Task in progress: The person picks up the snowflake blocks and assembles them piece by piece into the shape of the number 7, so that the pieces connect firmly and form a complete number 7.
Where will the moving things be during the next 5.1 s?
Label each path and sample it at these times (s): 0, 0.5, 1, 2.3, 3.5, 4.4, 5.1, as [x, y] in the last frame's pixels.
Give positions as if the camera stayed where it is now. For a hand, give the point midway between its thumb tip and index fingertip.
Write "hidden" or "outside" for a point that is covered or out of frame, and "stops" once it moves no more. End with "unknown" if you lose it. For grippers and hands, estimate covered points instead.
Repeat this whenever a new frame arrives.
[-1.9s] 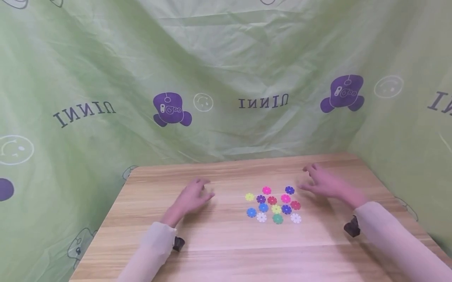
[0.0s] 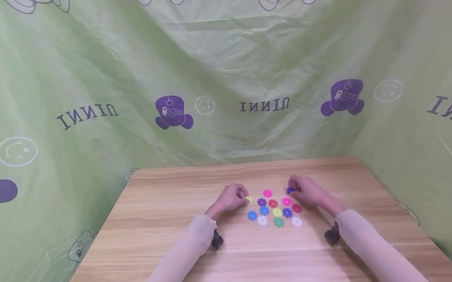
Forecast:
yellow snowflake block: [249, 200] [249, 203] [245, 208] [241, 213] [237, 213] stops
dark blue snowflake block: [291, 190] [272, 193] [258, 202] [248, 211] [244, 210] stops
left hand: [248, 202] [247, 203] [244, 210] [241, 213] [236, 213] stops
right hand: [290, 193] [274, 196] [261, 204] [251, 213] [265, 209] [298, 207] [298, 211]

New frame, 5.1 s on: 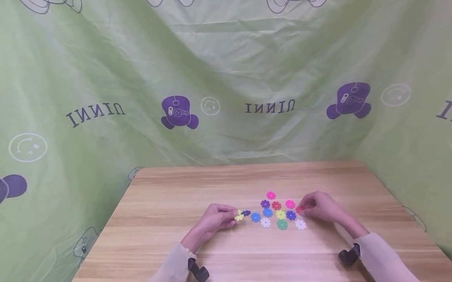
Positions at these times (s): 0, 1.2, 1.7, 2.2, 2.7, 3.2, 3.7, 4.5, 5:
red snowflake block: [300, 210] [282, 203] [267, 208] [259, 210] [255, 211] [255, 212] [254, 213] [251, 212] [251, 212]
right hand: [302, 214] [286, 206] [270, 209] [261, 210] [258, 211] [256, 213] [256, 213] [278, 200] [293, 202]

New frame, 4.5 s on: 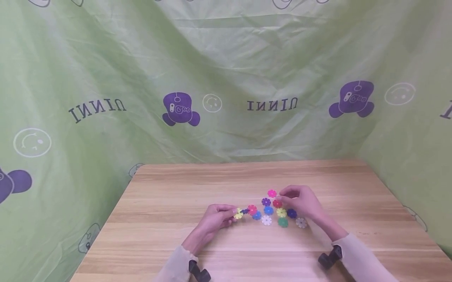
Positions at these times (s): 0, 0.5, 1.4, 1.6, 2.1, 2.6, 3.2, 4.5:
pink snowflake block: [292, 202] [292, 202] [291, 201] [291, 201] [291, 199] [276, 199] [265, 204] [260, 207]
right hand: [279, 198] [294, 200] [293, 204] [294, 204] [292, 203] [276, 201] [266, 207] [262, 210]

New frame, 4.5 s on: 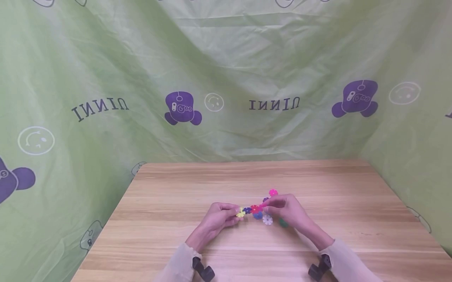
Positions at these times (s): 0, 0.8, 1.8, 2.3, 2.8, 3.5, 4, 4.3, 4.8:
dark blue snowflake block: [293, 213] [293, 213] [293, 213] [293, 213] [293, 214] [292, 214] [277, 206] [272, 205] [268, 204]
right hand: [263, 209] [262, 211] [287, 205] [295, 215] [295, 217] [294, 217] [281, 208] [277, 205] [271, 205]

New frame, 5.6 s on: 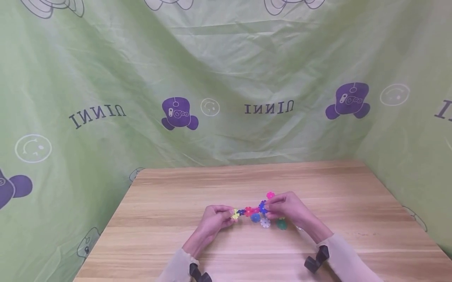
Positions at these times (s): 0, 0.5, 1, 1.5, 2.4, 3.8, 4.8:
yellow snowflake block: [235, 215] [236, 215] [236, 216] [239, 221] [244, 230] [237, 216] [237, 216]
dark blue snowflake block: [242, 212] [242, 213] [242, 213] [246, 216] [247, 223] [236, 209] [237, 208]
red snowflake block: [249, 211] [249, 213] [250, 212] [252, 213] [250, 217] [236, 202] [236, 201]
pink snowflake block: [256, 210] [256, 211] [256, 212] [257, 210] [252, 211] [236, 195] [235, 195]
dark blue snowflake block: [263, 208] [263, 208] [262, 210] [262, 206] [253, 206] [235, 189] [235, 189]
left hand: [235, 214] [235, 215] [235, 215] [238, 220] [244, 233] [236, 218] [237, 218]
right hand: [267, 208] [267, 209] [267, 211] [264, 203] [267, 201] [300, 227] [301, 228]

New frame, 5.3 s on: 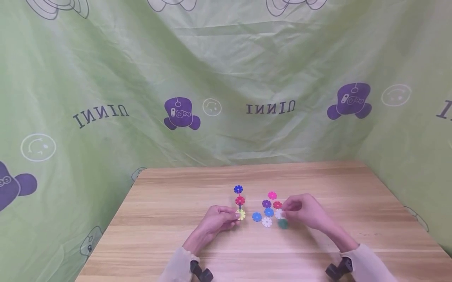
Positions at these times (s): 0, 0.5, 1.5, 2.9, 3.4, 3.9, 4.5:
white snowflake block: [279, 213] [261, 211] [249, 211] [242, 209] stops
right hand: [283, 216] [263, 213] [251, 215] [273, 201] [272, 196] [273, 197] [272, 193]

